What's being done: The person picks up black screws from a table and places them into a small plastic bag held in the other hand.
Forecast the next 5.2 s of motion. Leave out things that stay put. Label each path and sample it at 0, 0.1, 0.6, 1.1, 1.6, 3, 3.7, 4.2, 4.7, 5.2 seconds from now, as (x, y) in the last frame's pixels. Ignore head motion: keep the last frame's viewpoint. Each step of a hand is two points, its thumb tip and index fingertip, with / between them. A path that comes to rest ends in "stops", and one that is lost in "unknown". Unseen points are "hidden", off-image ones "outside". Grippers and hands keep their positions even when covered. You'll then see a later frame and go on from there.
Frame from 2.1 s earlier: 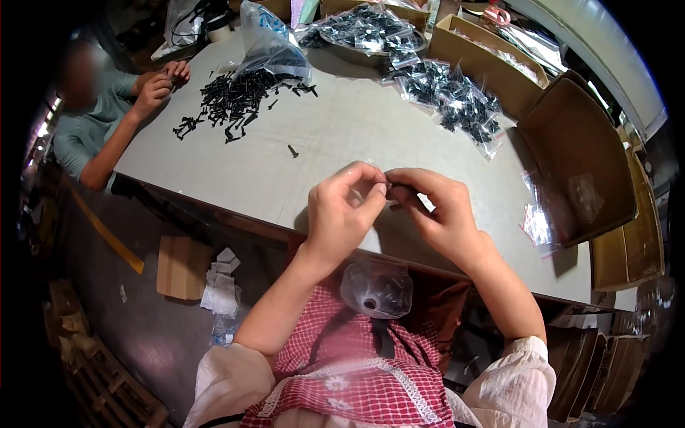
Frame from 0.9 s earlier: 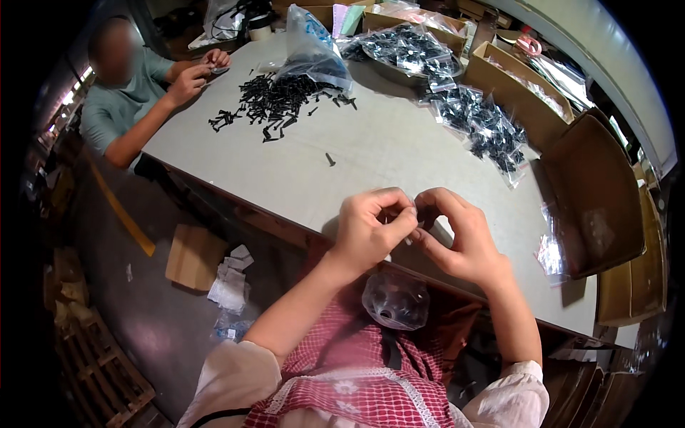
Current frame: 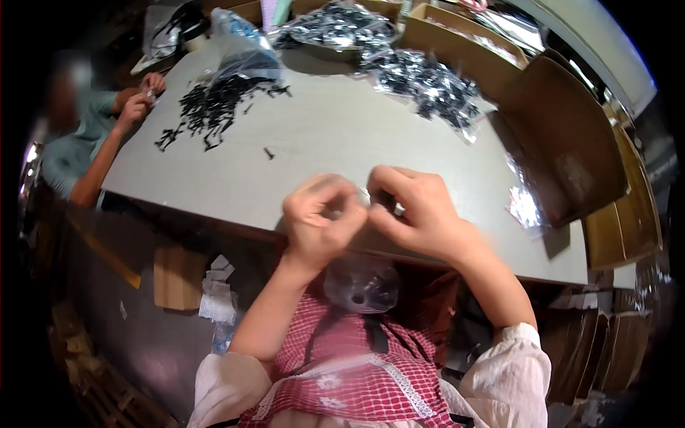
small clear zip bag: (362, 199) (363, 196) (351, 189) (333, 160) (294, 177) (304, 187) (289, 181) (294, 183) (292, 178) (287, 180)
large blue-printed plastic bag: (246, 50) (246, 50) (246, 50) (246, 50) (246, 50) (260, 57) (234, 46) (210, 99) (234, 30) outside
left hand: (352, 200)/(347, 203) (350, 201)/(344, 206) (326, 168)/(335, 160) (288, 151)/(270, 130) (306, 169)/(291, 165) (304, 177)/(297, 172) (296, 165)/(287, 164) (297, 175)/(286, 159) (296, 165)/(291, 167) (293, 167)/(288, 168)
right hand: (370, 212)/(377, 193) (375, 199)/(386, 180) (373, 207)/(373, 191) (383, 211)/(347, 176) (268, 106)/(258, 99) (229, 29)/(242, 28) (218, 1)/outside (253, 158)/(235, 144) outside outside

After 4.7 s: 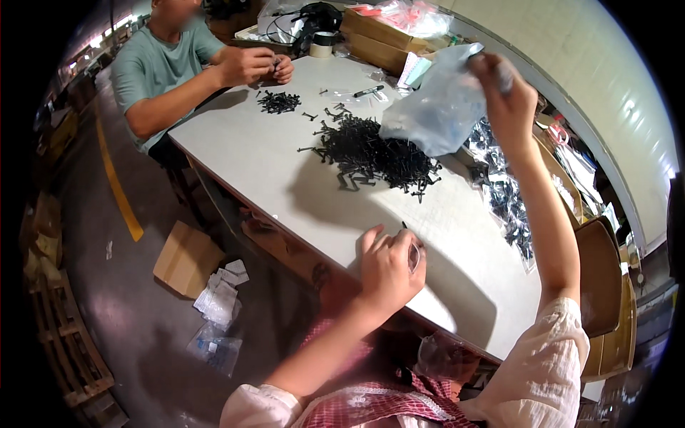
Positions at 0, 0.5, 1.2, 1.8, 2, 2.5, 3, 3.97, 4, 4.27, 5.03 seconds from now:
small clear zip bag: (413, 257) (407, 257) (396, 267) (395, 263) (399, 278) (396, 278) (390, 281) (395, 270) (394, 270) (397, 270) (387, 271)
large blue-printed plastic bag: (439, 105) (502, 69) (490, 92) (446, 73) (485, 82) (502, 90) (506, 87) (505, 77) (505, 77) (505, 77) (515, 101)
left hand: (421, 248)/(416, 248) (417, 248)/(412, 246) (411, 258)/(404, 251) (411, 254)/(404, 249) (412, 265)/(409, 263) (411, 267)/(412, 263) (402, 267)/(402, 260) (408, 257)/(406, 255) (407, 257)/(404, 255) (408, 258)/(406, 256) (404, 269)/(405, 262)
right hand: (474, 64)/(470, 60) (582, 83)/(573, 84) (529, 124)/(539, 120) (490, 97)/(494, 93) (539, 105)/(534, 100) (505, 119)/(505, 121) (510, 115)/(513, 110) (474, 120)/(472, 104) (472, 125)/(469, 109) (490, 133)/(486, 126) (533, 102)/(535, 99)

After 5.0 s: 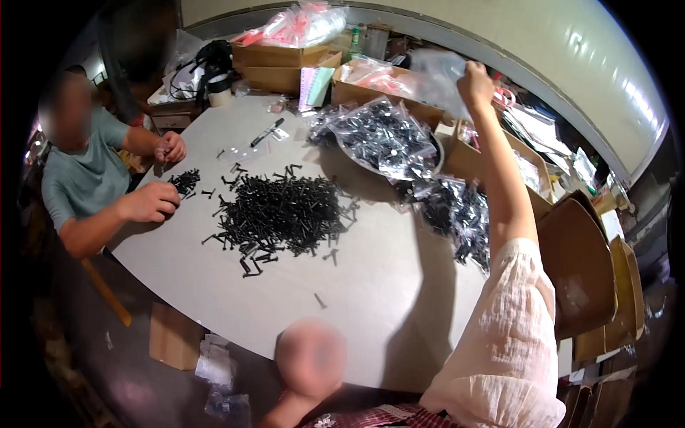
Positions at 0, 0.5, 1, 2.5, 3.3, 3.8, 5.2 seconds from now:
large blue-printed plastic bag: (441, 79) (454, 112) (438, 103) hidden hidden hidden hidden
bunch of black screws: hidden hidden hidden hidden hidden (461, 324) (442, 332)
left hand: (331, 340)/(328, 336) (322, 331)/(319, 329) (328, 332)/(327, 330) (396, 404)/(388, 396) (414, 404)/(404, 386) (409, 405)/(401, 397) (409, 404)/(398, 401)
right hand: (462, 74)/(463, 70) (423, 124)/(425, 119) (417, 126)/(422, 119) (401, 369)/(385, 324) (401, 396)/(392, 342) (465, 334)/(464, 312) (436, 333)/(439, 326)

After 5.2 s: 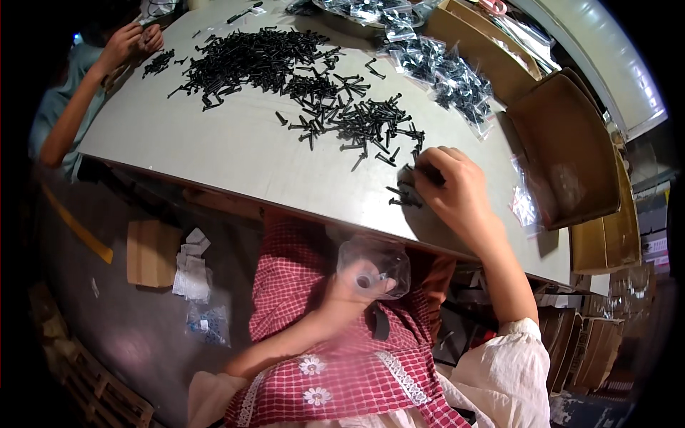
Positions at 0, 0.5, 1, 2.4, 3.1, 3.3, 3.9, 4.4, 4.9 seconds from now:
bunch of black screws: (426, 174) (380, 254) hidden hidden hidden hidden hidden hidden hidden
bunch of black screws: hidden (415, 152) (431, 157) (373, 273) hidden hidden hidden hidden hidden
bunch of black screws: hidden hidden hidden (417, 138) (431, 162) (426, 160) (413, 179) (368, 273) hidden
left hand: (391, 284)/(377, 281) (392, 281)/(386, 253) (384, 283)/(378, 277) (391, 276)/(388, 257) (385, 278)/(378, 276) (389, 278)/(377, 278) (386, 280)/(379, 272) (382, 276)/(381, 267) (388, 278)/(385, 258)
right hand: (419, 175)/(422, 167) (414, 250)/(392, 227) (421, 167)/(423, 154) (409, 249)/(390, 237) (446, 174)/(435, 160) (447, 163)/(434, 146) (441, 204)/(413, 183) (391, 160)/(391, 111) (412, 248)/(407, 178)

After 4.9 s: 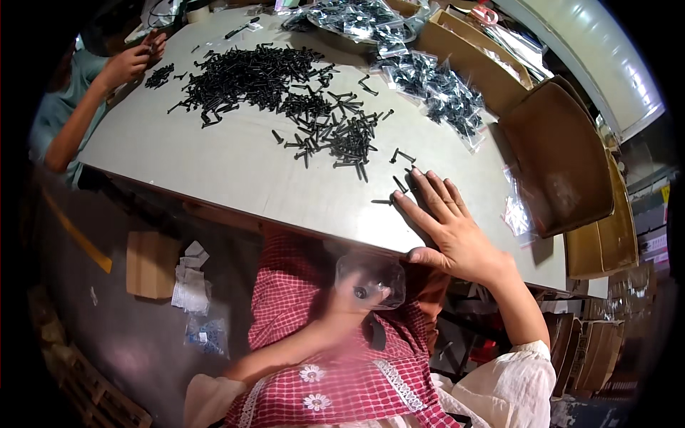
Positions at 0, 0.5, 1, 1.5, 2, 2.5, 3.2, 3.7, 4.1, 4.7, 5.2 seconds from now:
bunch of black screws: (409, 182) (419, 171) (446, 177) (450, 186) (448, 162) (432, 155) (434, 198) (424, 195) (435, 198) (383, 281) hidden
left hand: (384, 290)/(381, 271) (384, 289)/(373, 288) (383, 290)/(373, 288) (384, 290)/(372, 287) (382, 290)/(372, 288) (379, 291)/(374, 288) (381, 292)/(373, 287) (379, 291)/(371, 287) (380, 291)/(371, 287) (379, 286)/(371, 278) (379, 293)/(378, 274)
right hand: (406, 260)/(401, 192) (424, 176)/(425, 158) (453, 177)/(452, 168) (447, 190)/(453, 181) (444, 170)/(442, 159) (432, 167)/(421, 149) (440, 210)/(437, 191) (439, 207)/(417, 178) (446, 217)/(433, 187) (424, 282)/(404, 270) (414, 280)/(400, 269)

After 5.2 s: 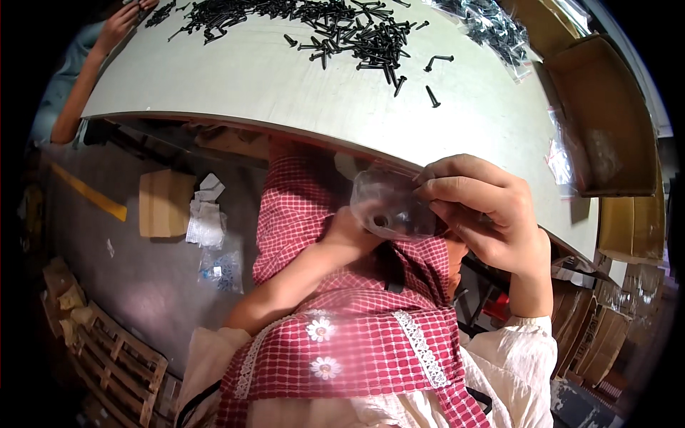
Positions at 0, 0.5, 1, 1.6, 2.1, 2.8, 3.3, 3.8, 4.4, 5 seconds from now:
small clear zip bag: hidden (315, 234) (462, 130) (466, 145) (537, 27) hidden hidden hidden hidden hidden
small clear zip bag: hidden hidden hidden hidden hidden hidden (440, 135) (457, 98) (464, 88) (462, 94)
left hand: (400, 226)/(401, 203) (354, 303)/(365, 188) (439, 125)/(436, 96) (464, 112)/(459, 111) (433, 69)/(437, 67) (448, 101)/(446, 81) (442, 94)/(439, 94) (466, 96)/(449, 88) (463, 82)/(456, 83) (458, 85)/(459, 80)
right hand: (445, 213)/(429, 196) (362, 256)/(349, 226) (483, 118)/(483, 103) (483, 136)/(487, 126) (549, 53)/(540, 43) (544, 98)/(550, 96) (471, 116)/(461, 109) (458, 109)/(462, 99) (471, 105)/(476, 72) (471, 99)/(464, 71)

